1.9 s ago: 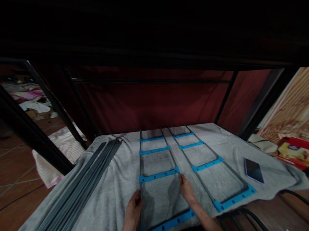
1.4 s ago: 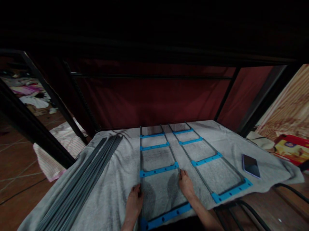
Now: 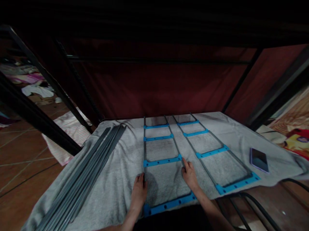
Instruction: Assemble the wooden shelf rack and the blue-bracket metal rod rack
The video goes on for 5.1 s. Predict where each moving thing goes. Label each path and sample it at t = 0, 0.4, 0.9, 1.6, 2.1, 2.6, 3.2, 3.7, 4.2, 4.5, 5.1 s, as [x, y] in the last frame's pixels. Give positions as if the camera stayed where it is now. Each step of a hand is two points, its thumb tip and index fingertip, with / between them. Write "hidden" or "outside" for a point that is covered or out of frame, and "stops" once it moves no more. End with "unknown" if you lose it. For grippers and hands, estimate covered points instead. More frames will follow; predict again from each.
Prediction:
gray metal rod: hidden hidden hidden hidden [108, 156] [145, 156] [210, 157] [228, 133] [246, 129] [252, 118] [235, 107]
right hand: [185, 169]/[183, 159] [185, 169]/[182, 158] [185, 169]/[182, 158] [184, 169]/[182, 159] [184, 170]/[182, 159] [183, 166]/[181, 159] [204, 157]/[201, 162] [201, 149]/[193, 158] [209, 144]/[201, 153] [207, 139]/[200, 147] unknown

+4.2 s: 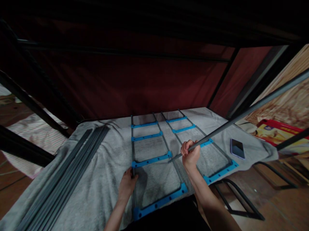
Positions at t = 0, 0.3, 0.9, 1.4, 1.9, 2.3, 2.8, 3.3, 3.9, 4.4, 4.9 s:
gray metal rod: [227, 124] [232, 114] [218, 104] [207, 96] [195, 95] [185, 94] [183, 92] [181, 90] [194, 89] [193, 96] [192, 90]
left hand: [135, 174]/[133, 168] [133, 175]/[131, 167] [132, 174]/[128, 167] [132, 174]/[129, 167] [133, 173]/[128, 167] [133, 173]/[129, 167] [133, 173]/[129, 167] [133, 173]/[129, 167] [133, 174]/[130, 167] [156, 163]/[158, 156] [156, 164]/[162, 156]

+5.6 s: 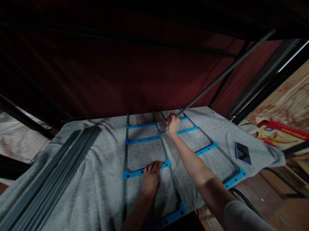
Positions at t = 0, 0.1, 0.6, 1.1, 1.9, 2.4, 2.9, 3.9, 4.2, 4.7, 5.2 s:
gray metal rod: [212, 85] [198, 82] [192, 76] [174, 74] [157, 78] [158, 74] [160, 68] [158, 76] [158, 78] stops
left hand: [156, 172]/[162, 163] [155, 173]/[162, 163] [155, 173]/[162, 163] [154, 173]/[162, 162] [155, 175]/[162, 164] [155, 174]/[162, 164] [155, 173]/[162, 163] [159, 172]/[163, 163] [159, 172]/[161, 162] [70, 200]/[67, 190] unknown
right hand: [171, 114]/[172, 120] [169, 113]/[170, 118] [165, 104]/[166, 110] [158, 102]/[161, 107] [151, 102]/[153, 106] [153, 101]/[154, 106] [151, 104]/[154, 109] unknown

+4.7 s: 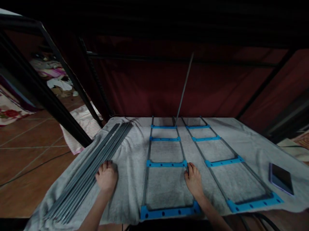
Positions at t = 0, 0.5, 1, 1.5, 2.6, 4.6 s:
gray metal rod: hidden hidden [188, 165] [240, 116] [201, 88] [196, 93]
right hand: [187, 173]/[186, 164] [188, 172]/[187, 163] [181, 163]/[176, 165] [214, 119]/[211, 130] [184, 106]/[187, 114] [182, 122]/[183, 121]

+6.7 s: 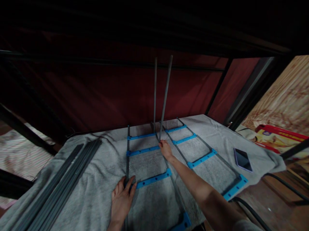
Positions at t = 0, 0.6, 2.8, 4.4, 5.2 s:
metal ladder frame with blue brackets: hidden [147, 175] [74, 200] hidden [61, 200]
gray metal rod: [155, 94] [155, 94] [155, 94] [155, 94] [145, 146]
gray metal rod: [165, 100] [160, 102] [153, 170] [153, 170] [148, 158]

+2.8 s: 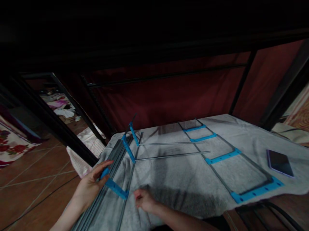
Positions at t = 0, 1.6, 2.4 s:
metal ladder frame with blue brackets: [121, 171] hidden [115, 169]
gray metal rod: [172, 155] [172, 155] [167, 145]

